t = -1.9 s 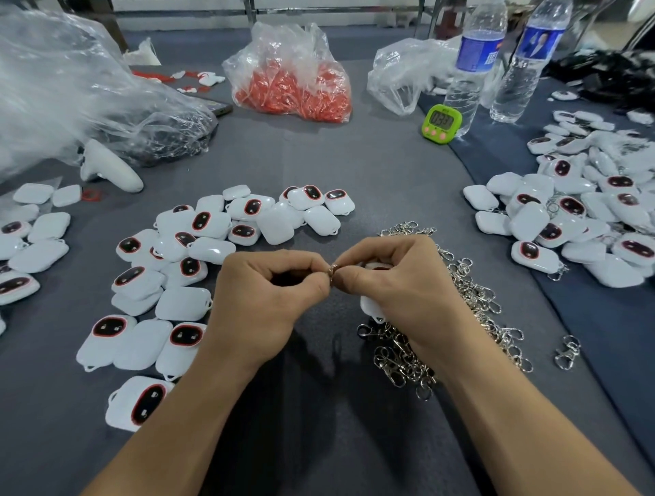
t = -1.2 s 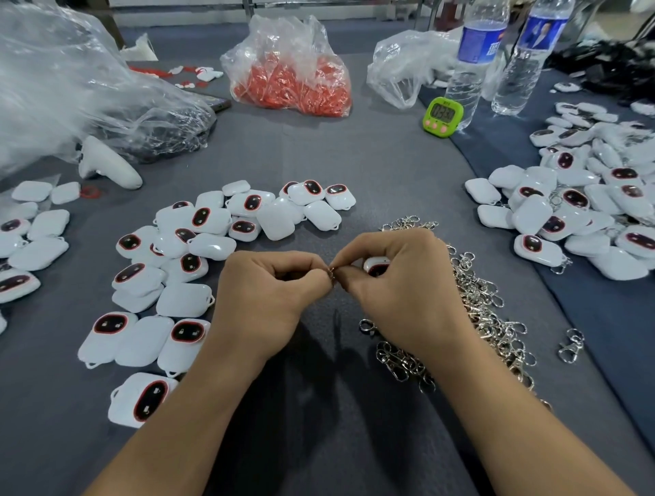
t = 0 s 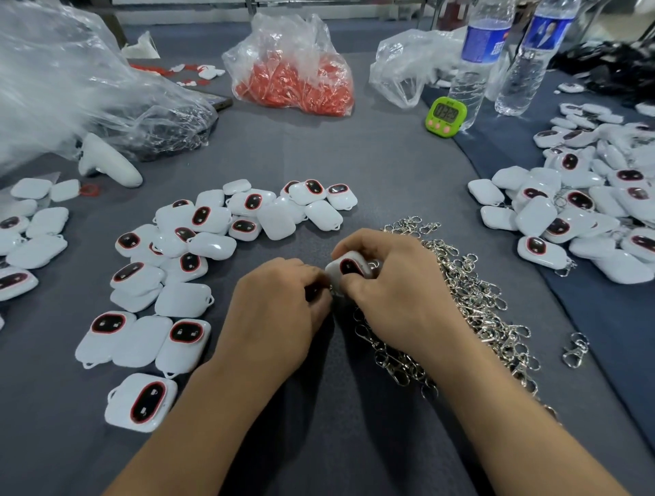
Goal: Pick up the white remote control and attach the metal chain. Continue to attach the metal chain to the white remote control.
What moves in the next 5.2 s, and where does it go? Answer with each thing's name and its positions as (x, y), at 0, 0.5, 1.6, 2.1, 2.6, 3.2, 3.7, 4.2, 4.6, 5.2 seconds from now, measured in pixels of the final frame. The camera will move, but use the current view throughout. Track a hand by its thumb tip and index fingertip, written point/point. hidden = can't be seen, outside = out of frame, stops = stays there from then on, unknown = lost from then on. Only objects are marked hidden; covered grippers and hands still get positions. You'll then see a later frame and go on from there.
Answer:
white remote control fob: (349, 271) (348, 276) (353, 255) (347, 250) (345, 247) (344, 248) (355, 247) (524, 151) (575, 203) (575, 203)
white remote control fob: (323, 215) (323, 215) (323, 215) (323, 215) (323, 215) (323, 215) (323, 215) (323, 215) (323, 215) (342, 249)
white remote control fob: (342, 195) (342, 195) (342, 195) (342, 195) (342, 195) (342, 195) (342, 195) (342, 195) (342, 195) (349, 232)
metal keychain clasp: (332, 289) (319, 273) (332, 259) (326, 270) hidden hidden (334, 267) (500, 131) hidden hidden
metal keychain clasp: hidden hidden hidden hidden hidden hidden hidden hidden (355, 332) (319, 292)
left hand: (329, 289)/(328, 287) (331, 282)/(326, 285) (334, 263)/(340, 250) (323, 274)/(325, 277) (326, 276)/(319, 288) (322, 280)/(311, 294) (334, 273)/(332, 290) (338, 273)/(321, 243) (360, 300)/(370, 286) (311, 253)/(314, 261)
right hand: (338, 271)/(335, 266) (341, 284)/(339, 272) (350, 254)/(341, 243) (340, 257)/(330, 235) (334, 254)/(329, 230) (336, 255)/(331, 236) (356, 240)/(345, 225) (553, 153)/(495, 152) (354, 229)/(335, 204) (367, 229)/(343, 223)

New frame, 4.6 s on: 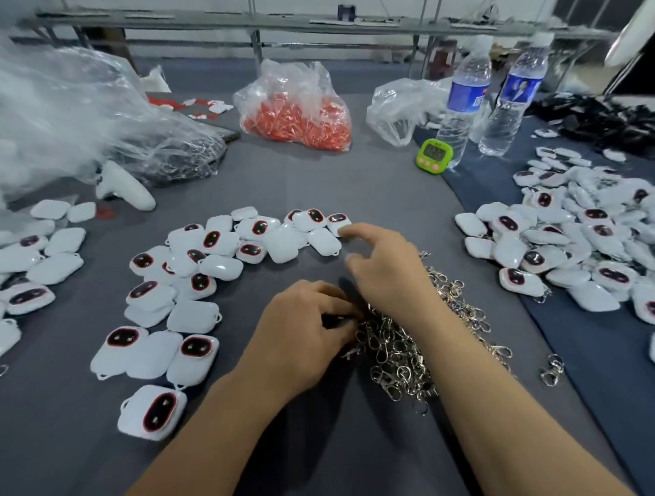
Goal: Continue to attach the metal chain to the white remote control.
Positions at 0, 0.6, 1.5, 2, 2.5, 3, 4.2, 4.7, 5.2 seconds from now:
white remote control fob: (324, 241) (342, 274) (375, 335) hidden hidden hidden hidden hidden hidden
white remote control fob: (339, 223) (349, 258) (358, 257) stops
metal keychain clasp: (353, 351) (321, 312) (321, 318) (335, 296) (288, 272) (325, 310) (327, 296) (336, 297) (330, 306)
left hand: (358, 321)/(367, 307) (314, 276)/(316, 284) (324, 278)/(341, 273) (331, 286)/(333, 270) (269, 259)/(279, 264) (320, 293)/(333, 282) (323, 293)/(324, 267) (332, 299)/(337, 293) (327, 316)/(333, 307)
right hand: (353, 255)/(336, 232) (364, 256)/(343, 249) (331, 292)/(331, 288) (341, 289)/(339, 291) (317, 310)/(326, 313) (328, 297)/(324, 294) (328, 294)/(326, 288) (338, 292)/(335, 296) (332, 305)/(326, 310)

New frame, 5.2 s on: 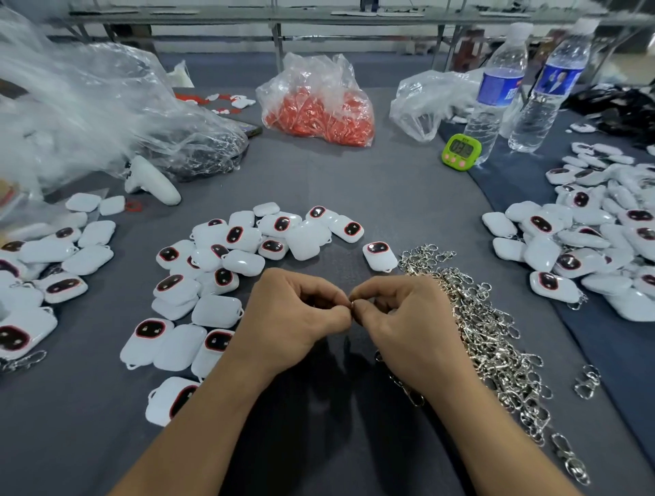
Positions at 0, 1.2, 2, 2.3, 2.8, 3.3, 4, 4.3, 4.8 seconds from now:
white remote control fob: hidden (365, 288) (366, 293) (367, 295) (370, 300) (380, 292) (379, 286) (381, 273) (379, 274)
metal keychain clasp: (352, 305) (345, 310) (347, 311) (347, 312) (348, 313) (349, 327) (360, 297) (366, 291) (354, 280)
left hand: (349, 314)/(355, 305) (341, 311)/(349, 298) (346, 315)/(352, 306) (346, 312)/(350, 306) (351, 313)/(350, 305) (356, 307)/(362, 292) (362, 299)/(363, 294) (363, 280)/(370, 273) (360, 288)/(361, 277)
right hand: (354, 304)/(348, 308) (355, 289)/(350, 250) (361, 300)/(347, 272) (365, 305)/(349, 282) (363, 309)/(352, 294) (374, 307)/(365, 283) (372, 299)/(365, 271) (379, 287)/(365, 258) (372, 284)/(361, 253)

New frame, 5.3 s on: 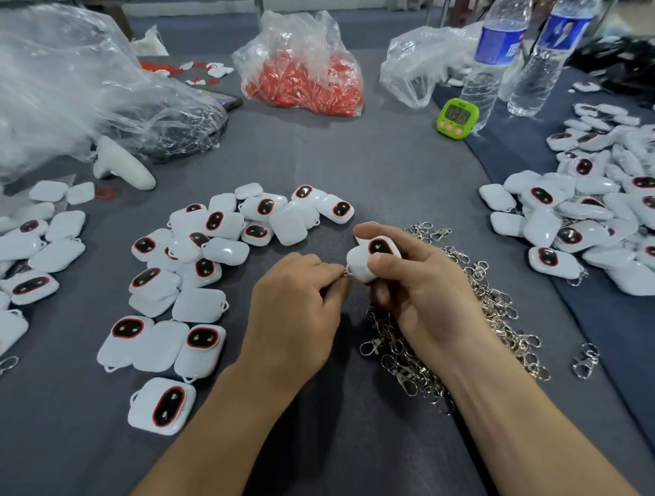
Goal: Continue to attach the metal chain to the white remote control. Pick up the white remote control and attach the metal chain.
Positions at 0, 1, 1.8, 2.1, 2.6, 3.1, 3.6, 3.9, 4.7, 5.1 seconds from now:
white remote control fob: (372, 258) (361, 258) (361, 253) (362, 269) (529, 176) (590, 251) stops
white remote control fob: (370, 234) (370, 234) (370, 234) (370, 234) (370, 234) (366, 254) (341, 287) (356, 286) (364, 332) (364, 332)
metal keychain clasp: hidden hidden hidden hidden hidden (368, 312) (326, 283) (338, 286) (340, 266) (343, 283)
left hand: (345, 274)/(341, 289) (338, 284)/(333, 293) (349, 272)/(350, 287) (344, 272)/(345, 278) (346, 280)/(341, 260) (381, 318)/(381, 298) (320, 294)/(339, 269) (332, 292)/(347, 269) (320, 263)/(330, 261) (343, 266)/(344, 264)
right hand: (362, 269)/(352, 237) (357, 261)/(346, 238) (361, 253)/(349, 233) (359, 278)/(348, 260) (486, 193)/(479, 170) (367, 264)/(357, 247) (340, 305)/(319, 276) (344, 298)/(323, 276) (355, 270)/(347, 274) (352, 272)/(340, 271)

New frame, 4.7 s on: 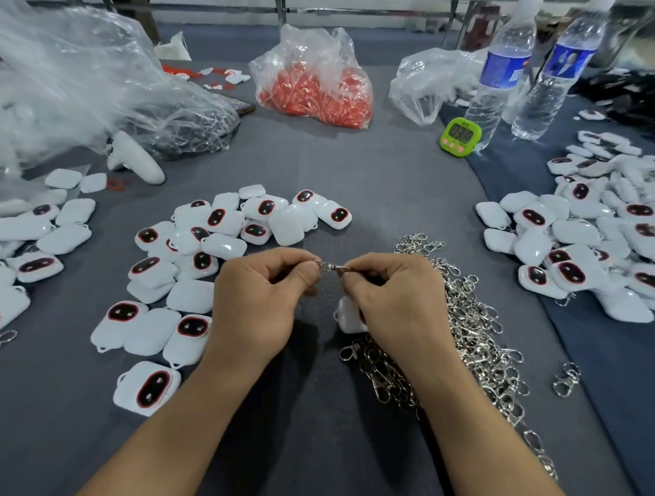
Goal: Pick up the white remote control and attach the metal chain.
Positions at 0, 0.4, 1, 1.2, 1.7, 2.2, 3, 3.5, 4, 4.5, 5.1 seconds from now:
white remote control fob: (351, 316) (351, 316) (351, 316) (351, 316) (351, 316) (351, 316) (351, 316) (351, 316) (341, 296) (351, 286) (350, 290)
metal keychain clasp: (331, 267) (332, 284) (337, 296) (334, 294) (336, 274) (335, 277) (337, 283) (302, 263) (321, 292) (328, 292) (329, 298)
left hand: (312, 263)/(320, 262) (333, 268)/(335, 266) (324, 278)/(343, 253) (326, 277)/(342, 256) (330, 266)/(339, 259) (330, 273)/(336, 267) (330, 286)/(343, 278) (300, 268)/(300, 268) (318, 288)/(315, 290) (325, 298)/(330, 293) (329, 302)/(343, 272)
right hand: (345, 273)/(337, 275) (342, 275)/(330, 272) (340, 276)/(334, 276) (340, 273)/(335, 278) (341, 271)/(338, 278) (340, 273)/(334, 277) (337, 279)/(330, 283) (329, 302)/(342, 314) (352, 290)/(338, 291) (351, 275)/(350, 276) (348, 277)/(344, 278)

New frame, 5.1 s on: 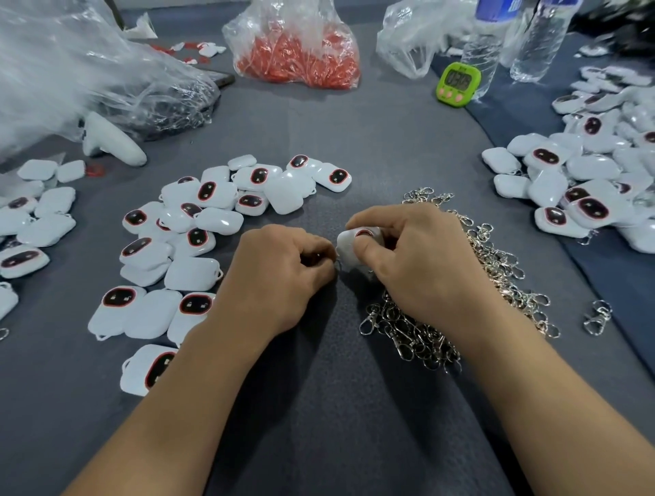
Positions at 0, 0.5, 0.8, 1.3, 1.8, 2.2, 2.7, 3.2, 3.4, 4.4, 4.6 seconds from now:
white remote control fob: (359, 248) (360, 253) (364, 253) (374, 242) (371, 247) (364, 231) (356, 238) (365, 224) (362, 228) (358, 236) (373, 227)
metal keychain clasp: (337, 260) (340, 261) (338, 259) (352, 256) (345, 267) (335, 228) (326, 242) (339, 236) (333, 223) (343, 230) (344, 231)
left hand: (337, 264)/(349, 231) (341, 260)/(335, 265) (335, 261)/(334, 268) (345, 249)/(353, 230) (343, 258)/(339, 261) (340, 236)/(353, 225) (317, 240)/(306, 259) (333, 220)/(346, 215) (331, 222)/(340, 216) (331, 252)/(322, 271) (341, 234)/(348, 241)
right hand: (356, 236)/(351, 238) (353, 244)/(348, 242) (369, 248)/(352, 247) (377, 238)/(358, 235) (374, 237)/(354, 243) (367, 222)/(346, 223) (361, 227)/(343, 231) (371, 216)/(350, 211) (369, 221)/(348, 220) (351, 233)/(345, 233) (379, 218)/(362, 217)

